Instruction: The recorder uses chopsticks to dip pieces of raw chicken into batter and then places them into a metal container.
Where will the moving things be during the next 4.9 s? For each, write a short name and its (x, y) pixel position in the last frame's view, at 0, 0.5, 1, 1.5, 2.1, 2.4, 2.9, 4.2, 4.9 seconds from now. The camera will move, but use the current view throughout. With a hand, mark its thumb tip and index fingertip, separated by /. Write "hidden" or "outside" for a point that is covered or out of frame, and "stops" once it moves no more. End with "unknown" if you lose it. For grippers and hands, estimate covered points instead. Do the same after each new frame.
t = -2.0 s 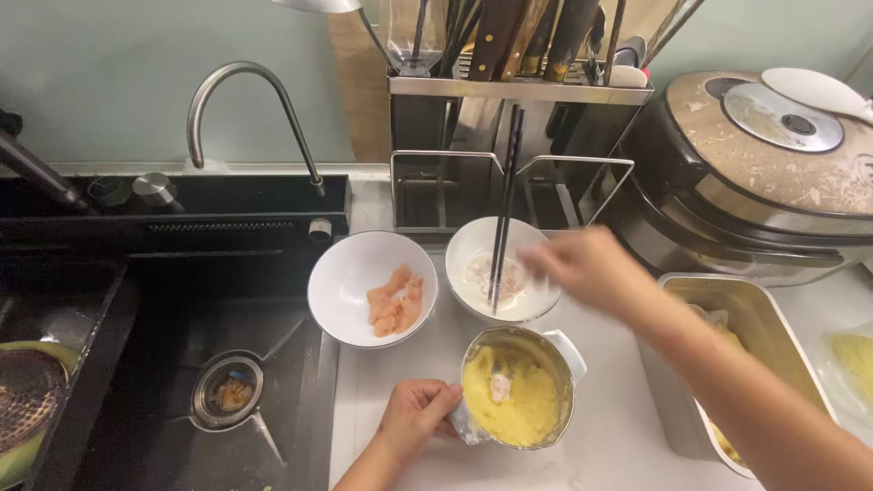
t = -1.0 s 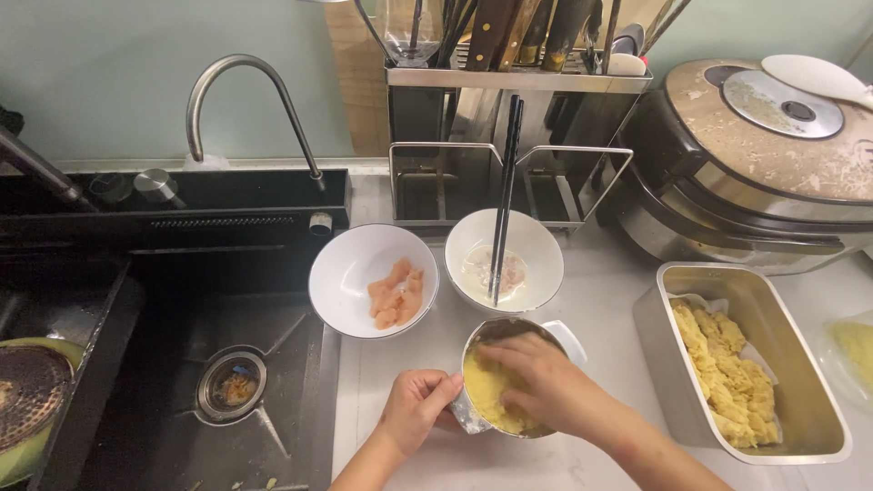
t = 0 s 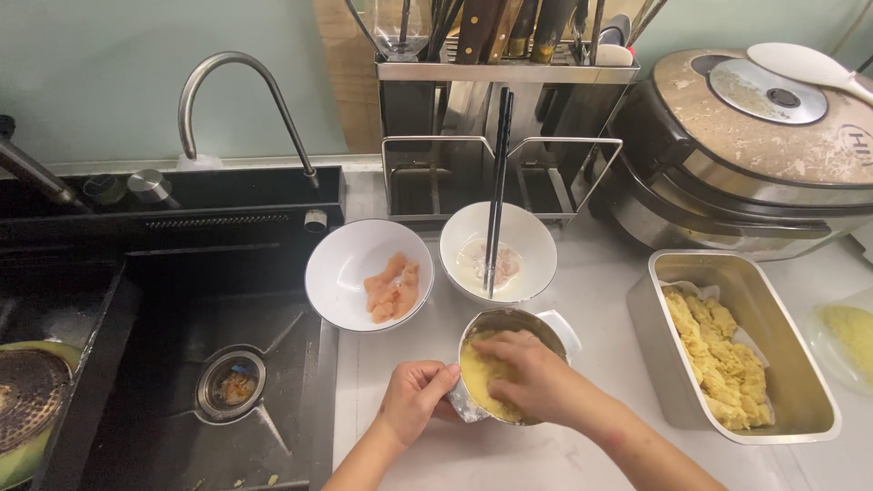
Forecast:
black chopstick: (495, 192) (495, 192) (495, 192) (495, 192) (495, 192) (495, 192) (495, 192) (572, 212) (565, 267)
black chopstick: (501, 196) (501, 196) (501, 196) (501, 196) (501, 196) (501, 196) (501, 196) (575, 216) (565, 271)
small steel pot of yellow coating: (513, 366) (511, 365) (511, 365) (514, 366) (514, 365) (511, 365) (481, 364) (512, 366) (511, 366)
left hand: (455, 368)/(455, 397) (453, 367)/(461, 393) (452, 367)/(460, 394) (455, 369)/(459, 396) (454, 369)/(461, 393) (450, 369)/(455, 394) (426, 370)/(427, 381) (451, 369)/(451, 395) (451, 367)/(451, 396)
right hand: (494, 389)/(472, 349) (494, 379)/(470, 359) (487, 385)/(470, 347) (490, 380)/(471, 361) (488, 368)/(472, 345) (508, 341)/(486, 332) (622, 299)/(601, 293) (556, 185)/(555, 212) (534, 275)/(530, 264)

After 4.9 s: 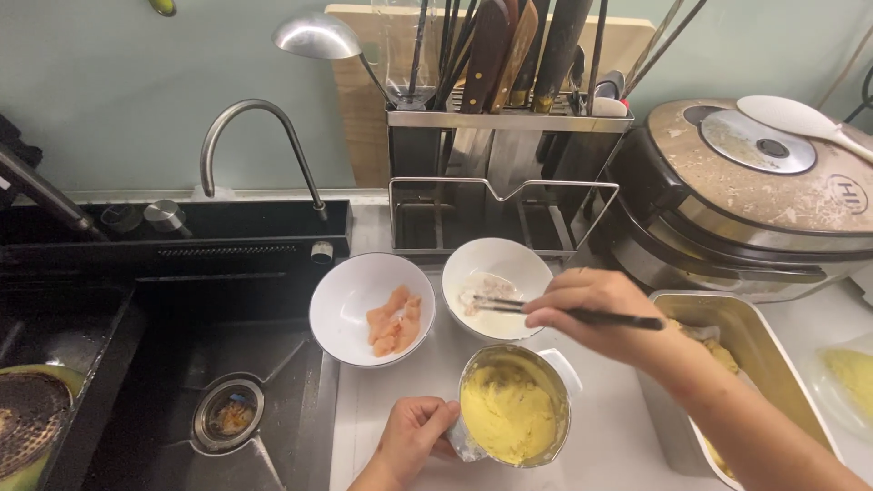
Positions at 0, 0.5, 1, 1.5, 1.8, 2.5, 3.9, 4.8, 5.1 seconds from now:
black chopstick: (567, 311) (576, 319) (600, 287) (590, 311) (616, 298) (600, 305) (525, 252) (502, 226) (502, 226)
black chopstick: (567, 315) (577, 325) (600, 292) (590, 315) (617, 303) (600, 309) (529, 254) (589, 381) (589, 381)
battered chicken strip: hidden hidden hidden hidden hidden (484, 312) (491, 402) hidden hidden
right hand: (537, 318)/(533, 307) (540, 331)/(536, 318) (594, 260)/(576, 284) (553, 302)/(552, 314) (602, 282)/(589, 293) (625, 274)/(596, 301) (528, 167)/(533, 228) (496, 429)/(493, 432) (491, 410)/(483, 372)

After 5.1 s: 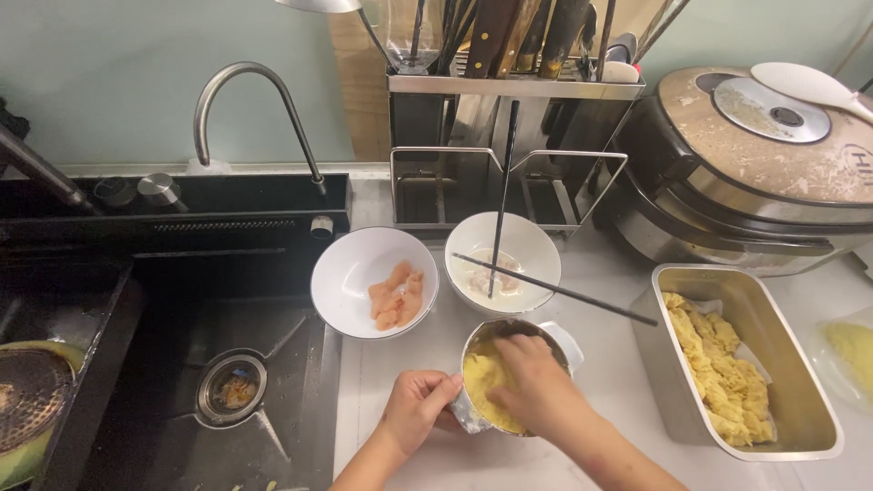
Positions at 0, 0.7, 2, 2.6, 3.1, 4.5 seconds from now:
left hand: (456, 378)/(461, 407) (455, 378)/(456, 409) (454, 378)/(457, 407) (456, 378)/(457, 407) (456, 379)/(459, 407) (466, 343)/(459, 317)
right hand: (491, 384)/(483, 346) (499, 385)/(494, 357) (485, 390)/(479, 364) (488, 390)/(474, 362) (488, 384)/(476, 365) (741, 270)/(706, 270)

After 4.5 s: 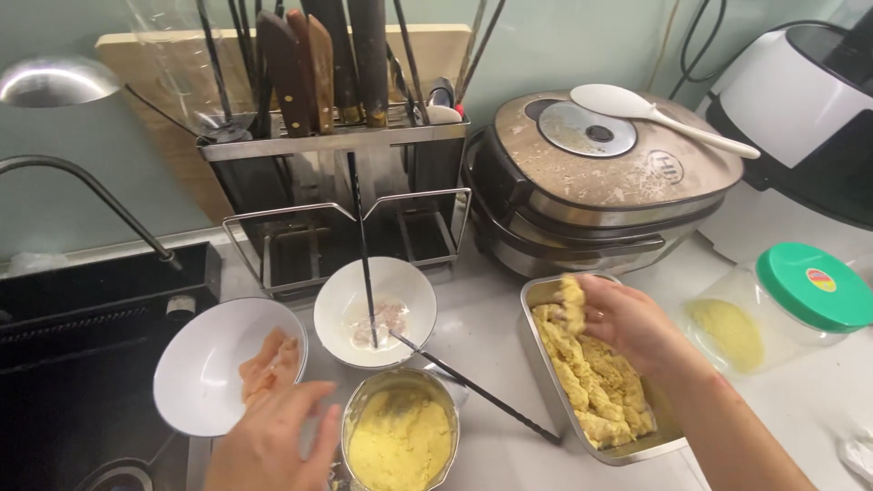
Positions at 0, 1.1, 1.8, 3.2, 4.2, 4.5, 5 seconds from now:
black chopstick: (363, 250) (363, 250) (388, 247) (505, 259) (472, 298) (456, 312) (445, 297)
black chopstick: (475, 387) (460, 303) (398, 245) (505, 265) (471, 304) (455, 320) (445, 305)
white bowl with dark rim: (229, 366) (229, 366) (229, 366) (248, 337) (332, 285) (298, 274) (211, 360)
pile of raw chicken pieces: (270, 367) (270, 367) (270, 367) (262, 358) (352, 338) stops
left hand: (331, 417)/(325, 388) (426, 322)/(441, 312) (379, 289)/(377, 273) (167, 382)/(183, 348) (336, 348)/(290, 261) (318, 340)/(254, 265) (160, 399)/(167, 393)
right hand: (583, 282)/(562, 284) (510, 272)/(495, 264) (353, 235)/(364, 237) (455, 259)/(444, 264) (428, 293)/(420, 292) (417, 307)/(426, 310) (411, 304)/(424, 303)

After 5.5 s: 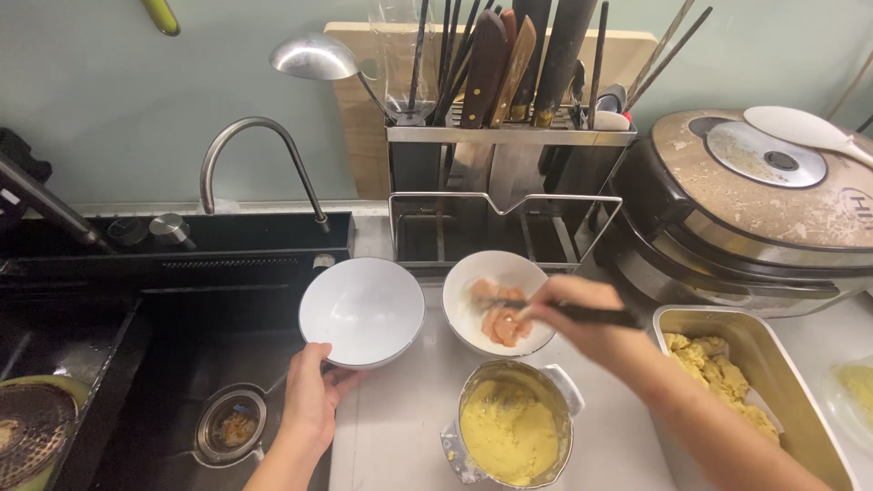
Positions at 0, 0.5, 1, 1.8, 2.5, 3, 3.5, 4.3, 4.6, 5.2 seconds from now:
black chopstick: (562, 310) (578, 283) (581, 290) (587, 305) (554, 339) (583, 297) (596, 296) (576, 279) (563, 324) (578, 302)
black chopstick: (562, 315) (582, 294) (581, 296) (587, 310) (554, 344) (586, 306) (596, 303) (580, 288) (563, 330) (581, 310)
pile of raw chicken pieces: (502, 315) (489, 316) (493, 304) (491, 294) (486, 315) (484, 323) (502, 303) (475, 317) (478, 310) (494, 307)
left hand: (325, 344)/(331, 342) (399, 354)/(434, 361) (451, 329)/(456, 320) (448, 328)/(457, 326) stops
right hand: (524, 326)/(536, 317) (545, 279)/(554, 295) (545, 300)/(554, 290) (545, 310)/(551, 302) (521, 337)/(527, 329) (551, 298)/(552, 307) (553, 298)/(561, 297) (563, 254)/(549, 276) (527, 326)/(534, 325) (547, 291)/(543, 301)

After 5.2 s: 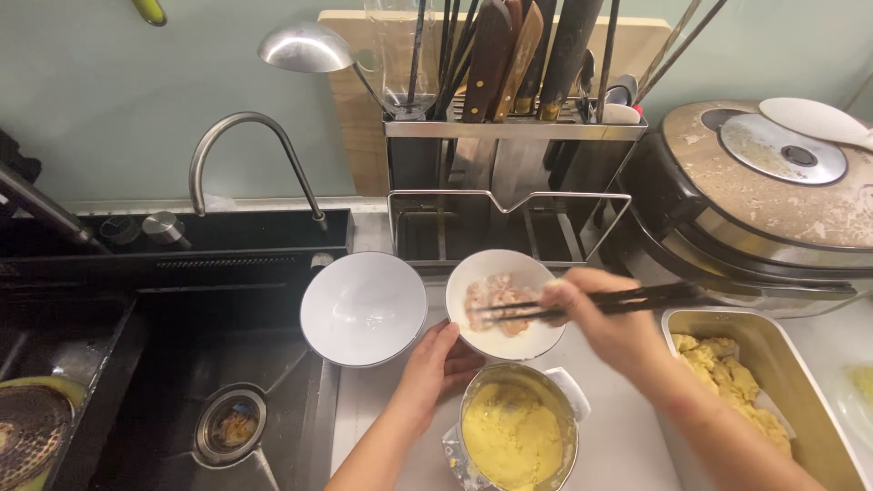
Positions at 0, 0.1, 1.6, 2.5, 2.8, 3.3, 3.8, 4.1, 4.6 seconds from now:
black chopstick: (587, 300) (566, 312) (607, 291) (612, 297) (603, 315) (583, 301) (625, 310) (636, 299) (703, 345)
black chopstick: (589, 308) (566, 318) (607, 298) (612, 302) (603, 322) (583, 306) (625, 314) (636, 305) (706, 352)
battered chicken piece: hidden hidden hidden hidden hidden hidden (497, 330) (496, 315) (531, 398)
left hand: (451, 326)/(463, 324) (451, 327)/(464, 324) (449, 325)/(462, 322) (447, 334)/(459, 335) (446, 389)/(458, 391) (454, 415)/(454, 420) (457, 415)/(464, 436) (454, 418)/(462, 435) (456, 421)/(467, 445)
right hand: (554, 289)/(549, 299) (532, 310)/(541, 311) (564, 288)/(569, 290) (613, 263)/(588, 296) (572, 302)/(564, 310) (558, 286)/(550, 307) (637, 272)/(606, 305) (656, 262)/(619, 298) (722, 283)/(689, 328)

